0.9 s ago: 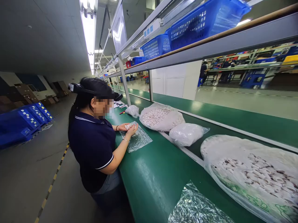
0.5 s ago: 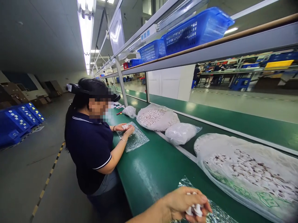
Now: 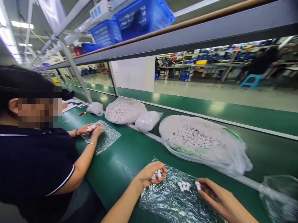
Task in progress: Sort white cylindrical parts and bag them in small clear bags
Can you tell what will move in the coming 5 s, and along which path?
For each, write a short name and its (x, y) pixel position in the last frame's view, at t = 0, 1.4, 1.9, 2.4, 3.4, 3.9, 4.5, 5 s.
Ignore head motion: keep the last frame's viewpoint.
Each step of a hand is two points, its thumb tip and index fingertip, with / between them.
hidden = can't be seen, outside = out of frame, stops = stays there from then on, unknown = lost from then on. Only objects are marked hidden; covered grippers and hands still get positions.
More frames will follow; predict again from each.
handful of white cylindrical parts: (157, 174) (165, 179) (160, 174) (156, 169) (153, 169) (152, 170) (151, 170) (174, 179)
left hand: (165, 165)/(165, 171) (172, 171)/(173, 181) unknown

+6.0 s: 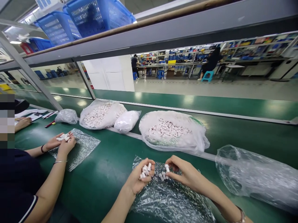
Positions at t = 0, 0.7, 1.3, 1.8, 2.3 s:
handful of white cylindrical parts: (146, 171) (148, 172) (140, 165) stops
left hand: (148, 158)/(153, 163) (149, 160)/(156, 161) (139, 155)/(144, 154) (137, 155)/(141, 152) (137, 155)/(141, 152)
right hand: (167, 173)/(168, 169) (157, 170)/(156, 169) (165, 163)/(160, 161) (161, 176)/(157, 170) (158, 173)/(158, 170)

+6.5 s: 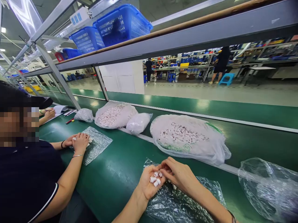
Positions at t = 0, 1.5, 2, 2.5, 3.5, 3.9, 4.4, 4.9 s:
handful of white cylindrical parts: (156, 178) (146, 173) (147, 173) (149, 174) (154, 170) (155, 170) hidden hidden
left hand: (160, 170)/(165, 165) (148, 163)/(153, 161) unknown

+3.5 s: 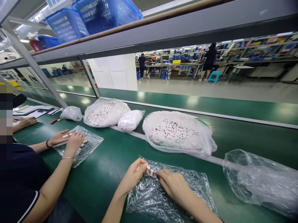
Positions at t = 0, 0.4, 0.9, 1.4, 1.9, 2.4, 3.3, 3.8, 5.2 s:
handful of white cylindrical parts: (145, 167) (146, 167) hidden hidden hidden hidden (164, 180) hidden (163, 190)
left hand: (147, 163)/(149, 167) (147, 163)/(149, 168) (148, 163)/(149, 168) (148, 163)/(150, 168) (149, 165)/(151, 169) (152, 166)/(152, 171) (174, 175)/(174, 181) (173, 174)/(176, 182) (161, 166)/(171, 174)
right hand: (163, 177)/(156, 176) (168, 173)/(164, 175) (173, 176)/(169, 181) (176, 177)/(171, 181) (179, 177)/(173, 179) (186, 174)/(181, 177) (183, 174)/(179, 175) (186, 185)/(185, 182) (175, 186)/(173, 187)

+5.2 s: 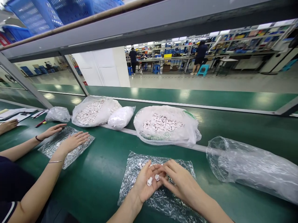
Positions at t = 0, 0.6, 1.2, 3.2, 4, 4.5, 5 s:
left hand: (151, 158)/(160, 165) (149, 157)/(159, 165) (147, 156)/(157, 161) (162, 111)/(160, 108) (163, 117)/(161, 113) unknown
right hand: (162, 175)/(161, 176) (168, 164)/(170, 171) (163, 174)/(164, 173) (180, 148)/(182, 157) (183, 149)/(184, 158) stops

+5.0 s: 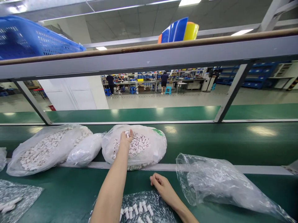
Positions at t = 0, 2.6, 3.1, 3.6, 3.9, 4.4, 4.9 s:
handful of white cylindrical parts: (128, 133) hidden hidden outside outside outside outside

